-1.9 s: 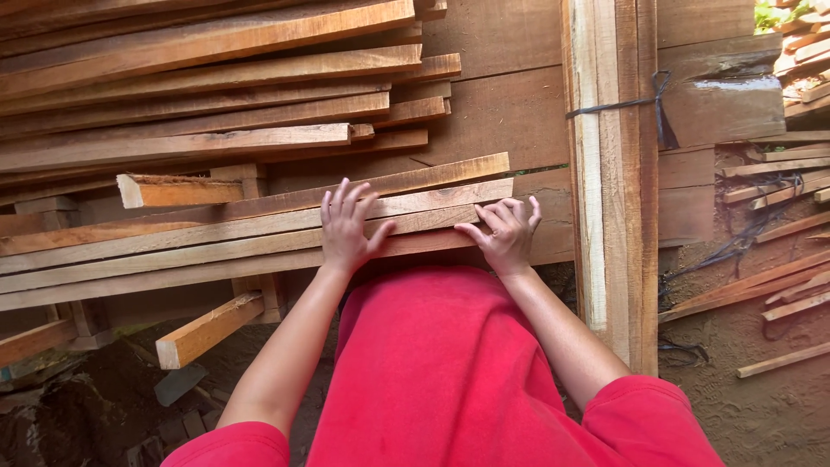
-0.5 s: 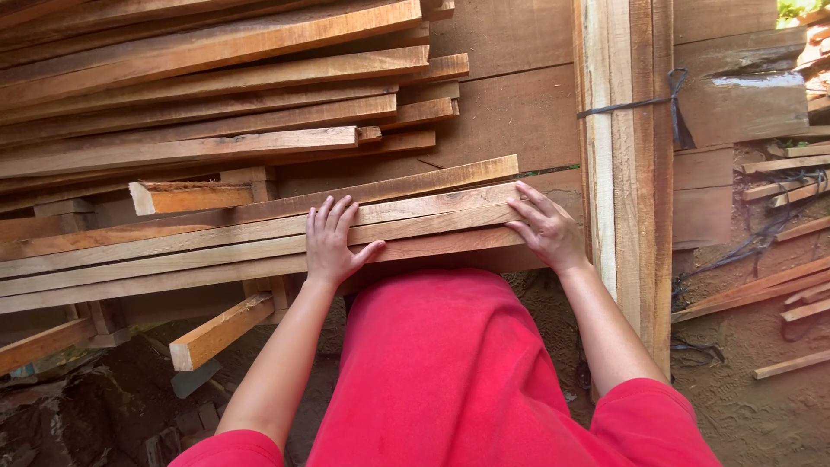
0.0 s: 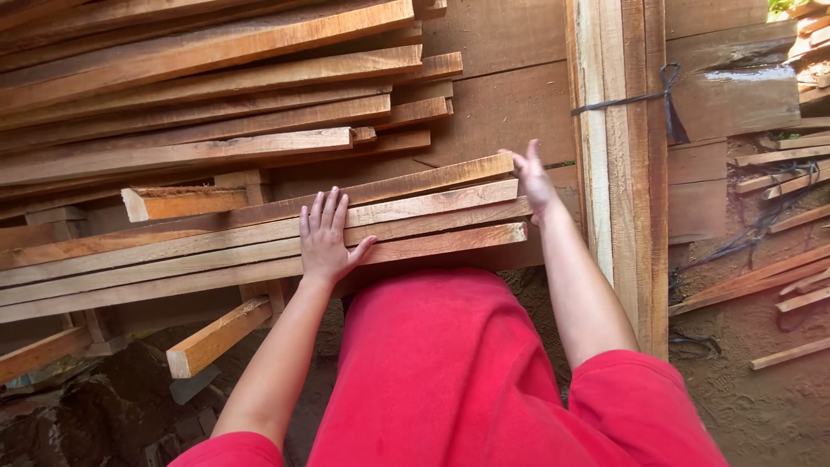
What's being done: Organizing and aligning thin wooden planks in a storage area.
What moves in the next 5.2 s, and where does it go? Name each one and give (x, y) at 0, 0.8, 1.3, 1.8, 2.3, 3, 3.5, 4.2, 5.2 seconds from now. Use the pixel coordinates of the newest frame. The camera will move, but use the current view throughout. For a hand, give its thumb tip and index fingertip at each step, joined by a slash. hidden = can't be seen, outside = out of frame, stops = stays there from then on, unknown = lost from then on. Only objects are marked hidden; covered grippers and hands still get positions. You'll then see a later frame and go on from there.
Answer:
bunch of thin wooden planks: (259, 233) (269, 234) (266, 231) (269, 236) (262, 238) (270, 238) (268, 236) (273, 229) (279, 224)
long pale wooden plank: (259, 271) (269, 269) (266, 269) (268, 272) (262, 265) (292, 264) (309, 254) (312, 254) (285, 261)
left hand: (377, 237)/(346, 197) (356, 215)/(324, 188) (356, 212)/(325, 186) (354, 210)/(325, 187) (357, 209)/(332, 181) stops
right hand: (543, 140)/(504, 150) (523, 138)/(507, 160) (565, 177)/(523, 184) (553, 201)/(518, 196) (455, 238)/(465, 233) (482, 228)/(486, 234) (506, 222)/(511, 221) (618, 197)/(612, 197) (549, 205)/(546, 196)

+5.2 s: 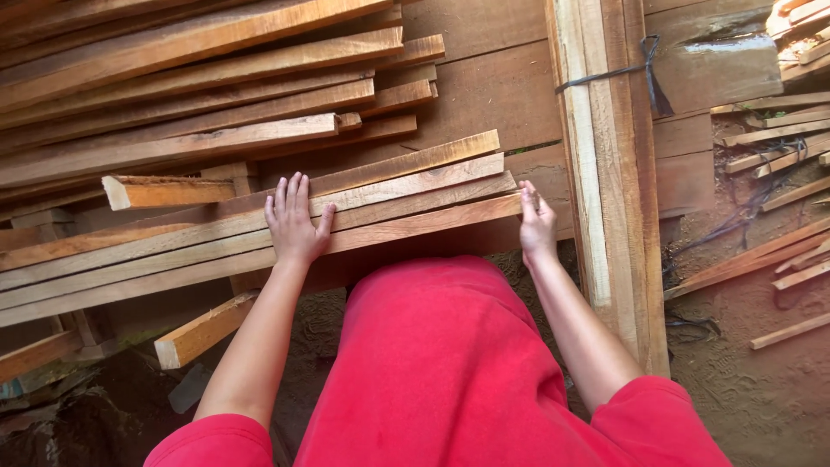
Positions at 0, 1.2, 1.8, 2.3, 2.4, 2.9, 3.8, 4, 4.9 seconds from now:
long pale wooden plank: (262, 258) (240, 260) (238, 260) (240, 262) (241, 261) stops
right hand: (526, 188)/(524, 181) (493, 202)/(499, 196) (530, 185)/(523, 183) (517, 140)/(491, 145) (538, 116)/(503, 119) (508, 118)/(505, 115) (497, 212)/(495, 190) (501, 213)/(498, 189) (490, 109)/(470, 119)

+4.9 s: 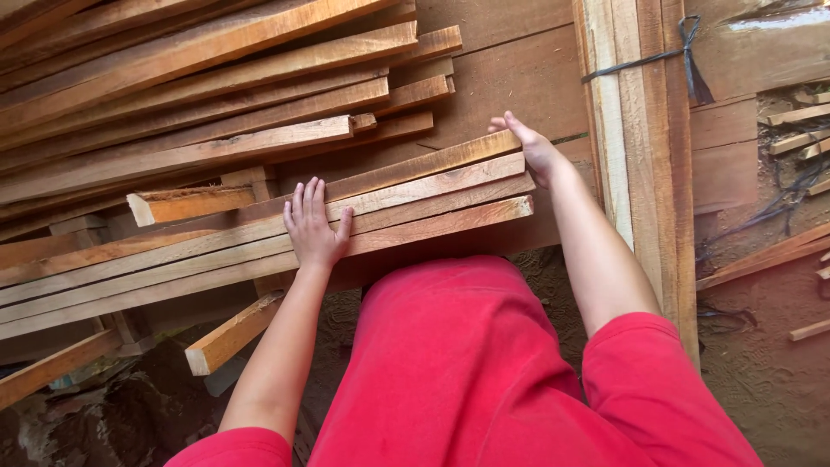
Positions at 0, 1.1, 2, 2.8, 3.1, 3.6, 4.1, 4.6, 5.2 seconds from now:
bunch of thin wooden planks: (262, 231) (268, 229) (182, 250) (168, 249) (174, 247) (179, 246) (152, 248) (135, 255) (116, 255)
long pale wooden plank: (265, 266) (270, 264) (193, 282) (181, 278) (187, 277) (190, 277) (160, 280) (142, 287) (119, 285)
left hand: (351, 210)/(323, 181) (351, 205)/(322, 179) (315, 253)/(315, 210) (264, 259)/(222, 214) (264, 260)/(220, 215) (273, 262)/(231, 214) (202, 285)/(176, 246) (168, 288)/(163, 261) (80, 269)/(143, 265)
right hand: (510, 112)/(488, 120) (459, 176)/(472, 143) (320, 223)/(320, 192) (298, 255)/(301, 201) (300, 254)/(302, 201) (300, 248)/(304, 193) (165, 279)/(161, 214) (172, 296)/(151, 219) (92, 249)/(154, 234)

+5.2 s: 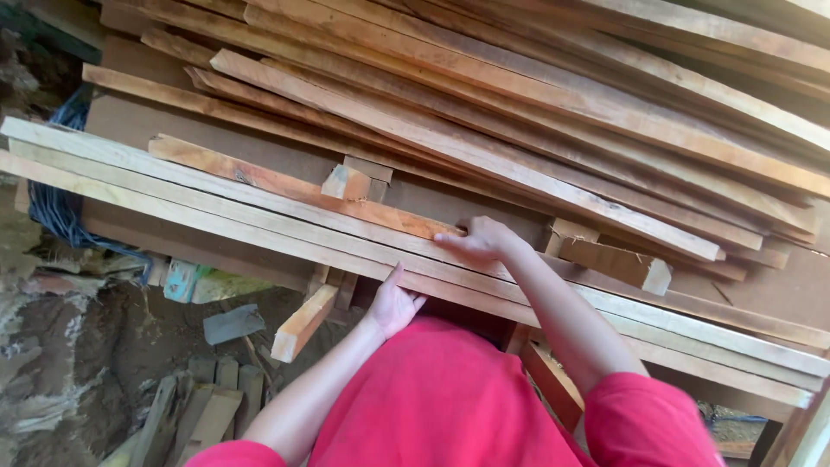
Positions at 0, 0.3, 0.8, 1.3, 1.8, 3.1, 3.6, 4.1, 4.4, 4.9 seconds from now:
bunch of thin wooden planks: (421, 248) (423, 249) (425, 253) (426, 251) (423, 253) (442, 257) (458, 262) (462, 262) (466, 262) (455, 264)
long pale wooden plank: (409, 280) (403, 277) (410, 286) (412, 284) (411, 285) (424, 289) (436, 293) (441, 293) (443, 290) (436, 291)
left hand: (401, 252)/(414, 260) (407, 245)/(412, 260) (403, 254)/(403, 258) (398, 260)/(394, 258) (397, 254)/(391, 254) (391, 248)/(399, 255) (442, 312)/(446, 249) (427, 286)/(458, 255) (424, 287)/(455, 251) (421, 295)/(456, 259)
right hand: (431, 241)/(457, 242) (436, 237)/(459, 237) (433, 254)/(455, 246) (438, 247)/(453, 239) (437, 246)/(449, 239) (429, 249)/(451, 211) (459, 312)/(469, 261) (458, 311)/(470, 259) (446, 297)/(476, 250) (460, 243)/(484, 251)

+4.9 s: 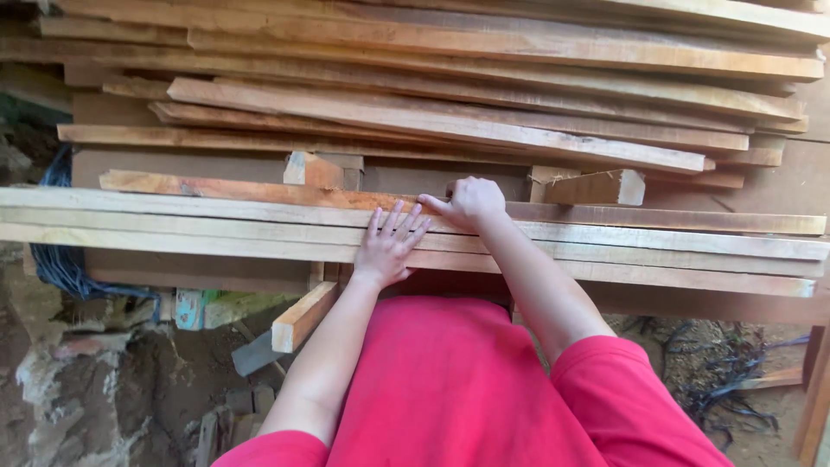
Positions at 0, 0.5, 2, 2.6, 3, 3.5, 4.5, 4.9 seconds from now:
left hand: (406, 267)/(428, 221) (408, 268)/(428, 218) (390, 242)/(402, 267) (378, 220)/(382, 224) (371, 225)/(378, 231) (406, 274)/(391, 270) (406, 269)/(414, 206) (427, 276)/(422, 200)
right hand: (422, 201)/(452, 206) (429, 199)/(448, 188) (424, 245)/(442, 199) (423, 222)/(428, 198) (415, 227)/(420, 203) (437, 293)/(432, 208) (453, 274)/(429, 213) (427, 276)/(437, 216)

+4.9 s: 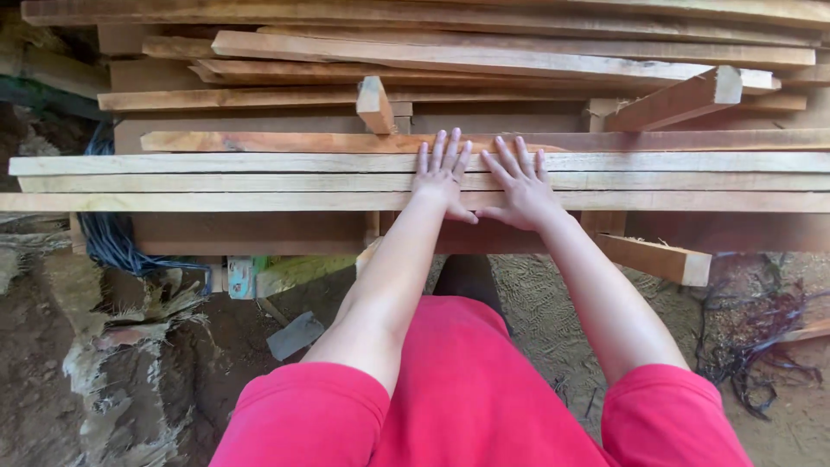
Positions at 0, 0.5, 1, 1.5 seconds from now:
left hand: (475, 221)/(465, 143) (477, 218)/(468, 144) (471, 221)/(467, 145) (380, 175)/(375, 166)

